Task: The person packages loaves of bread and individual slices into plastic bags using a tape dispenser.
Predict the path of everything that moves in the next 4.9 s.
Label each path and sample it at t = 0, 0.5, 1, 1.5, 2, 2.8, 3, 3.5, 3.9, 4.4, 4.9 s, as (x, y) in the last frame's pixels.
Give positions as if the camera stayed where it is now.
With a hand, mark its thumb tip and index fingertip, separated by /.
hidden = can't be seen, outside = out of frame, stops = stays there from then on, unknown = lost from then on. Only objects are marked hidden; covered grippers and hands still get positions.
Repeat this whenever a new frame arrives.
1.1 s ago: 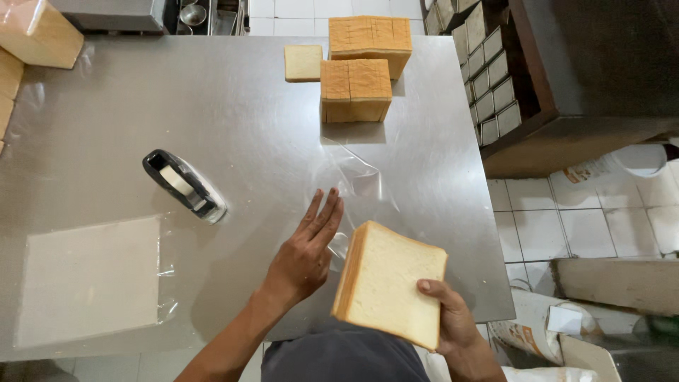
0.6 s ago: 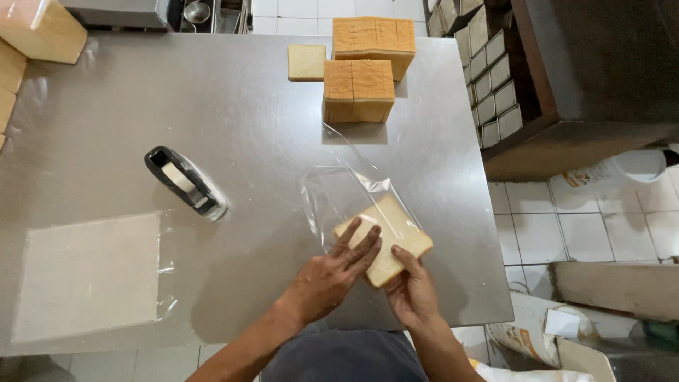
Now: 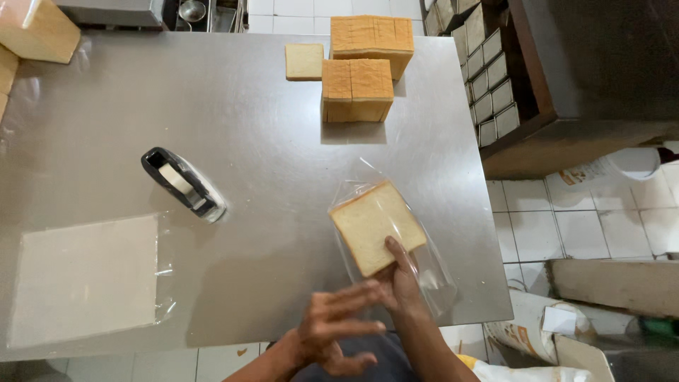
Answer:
clear plastic bag: (390, 239) (380, 260) (366, 273) (325, 280) (298, 281) (233, 280) (228, 279) (228, 279) (228, 279) (226, 274) (257, 255)
stack of white bread slices: (377, 228) (364, 249) (344, 260) (303, 272) (281, 274) (218, 270) (213, 271) (213, 271) (213, 271) (211, 267) (240, 244)
stack of white bread slices: (402, 46) (402, 46) (402, 46) (402, 46) (402, 46) (402, 46) (402, 46) (402, 46) (402, 34) (405, 43) (463, 92)
left hand: (375, 348)/(376, 321) (331, 226)/(346, 222) (303, 240)/(322, 219) (250, 262)/(274, 245) (202, 289)/(245, 255) (142, 273)/(178, 250) (138, 315)/(142, 292) unknown
right hand: (389, 244)/(390, 228) (378, 267)/(373, 255) (353, 267)/(351, 251) (297, 277)/(315, 260) (306, 294)/(310, 263) (304, 299)/(301, 296) (368, 200)/(365, 196) (411, 34)/(421, 40) (390, 30)/(398, 33) (398, 47)/(403, 48) (473, 99)/(475, 83)

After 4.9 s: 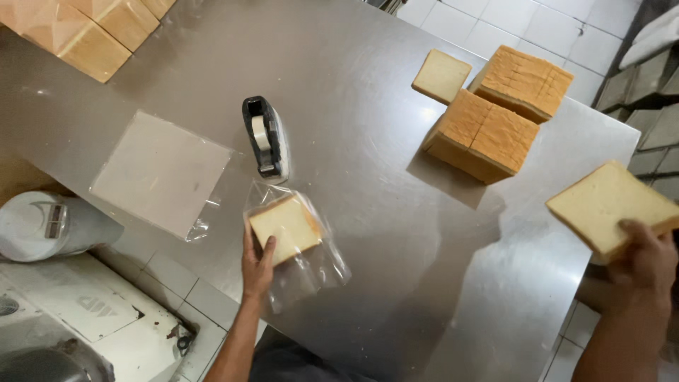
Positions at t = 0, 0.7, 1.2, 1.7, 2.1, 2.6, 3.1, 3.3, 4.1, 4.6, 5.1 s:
clear plastic bag: (295, 242) (333, 233) (325, 237) (327, 242) (326, 238) (321, 228) (309, 220) (305, 220) (351, 241) (382, 257) (381, 299)
stack of white bread slices: (285, 227) (305, 227) (305, 227) (305, 227) (305, 227) (305, 227) (305, 227) (305, 227) (328, 230) (368, 248) (371, 282)
stack of white bread slices: (613, 210) (353, 335) (330, 316) (346, 273) (347, 262) (347, 249) (319, 247) (316, 246) (357, 244) (389, 256) (379, 295)
left hand: (275, 244)/(246, 224) (328, 302)/(314, 261) (319, 297)/(314, 297) (322, 296)/(318, 299) (321, 295)/(317, 299) (330, 290)/(342, 275) (331, 278)/(341, 253) (331, 285)/(343, 261) (352, 315)/(375, 306) (352, 352)/(378, 355) (356, 267)/(358, 235)
right hand: (622, 228)/(637, 211) (362, 360)/(362, 335) (337, 334)/(337, 323) (342, 296)/(348, 278) (342, 286)/(347, 262) (343, 276)/(340, 258) (326, 268)/(315, 270) (329, 268)/(319, 266) (387, 308)/(382, 293) (377, 297)/(379, 276) (364, 321)/(369, 296)

